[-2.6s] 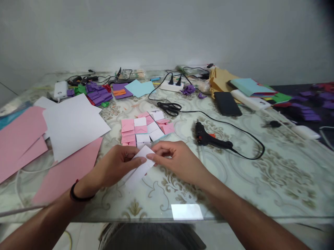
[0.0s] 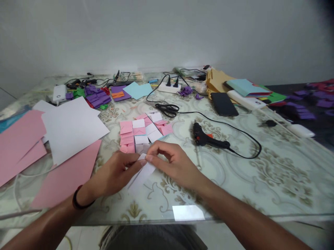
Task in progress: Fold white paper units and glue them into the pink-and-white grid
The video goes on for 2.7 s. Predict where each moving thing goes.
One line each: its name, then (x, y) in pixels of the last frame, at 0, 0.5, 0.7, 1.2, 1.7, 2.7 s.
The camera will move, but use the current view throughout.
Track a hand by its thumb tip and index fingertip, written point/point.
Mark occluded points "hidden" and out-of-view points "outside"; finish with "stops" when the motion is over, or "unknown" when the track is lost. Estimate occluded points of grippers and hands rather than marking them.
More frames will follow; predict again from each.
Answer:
folded white paper strip: (140, 174) (139, 179) (140, 179) (136, 178) (132, 178) (137, 181)
left hand: (144, 159)/(128, 172) (146, 164)/(130, 177) (144, 161)/(128, 175) (140, 156)/(126, 172) (137, 154)/(135, 167) (142, 162)/(144, 168)
right hand: (146, 157)/(150, 162) (144, 159)/(146, 163) (144, 157)/(146, 160) (144, 157)/(147, 160) (144, 160)/(149, 162) (148, 165)/(149, 164)

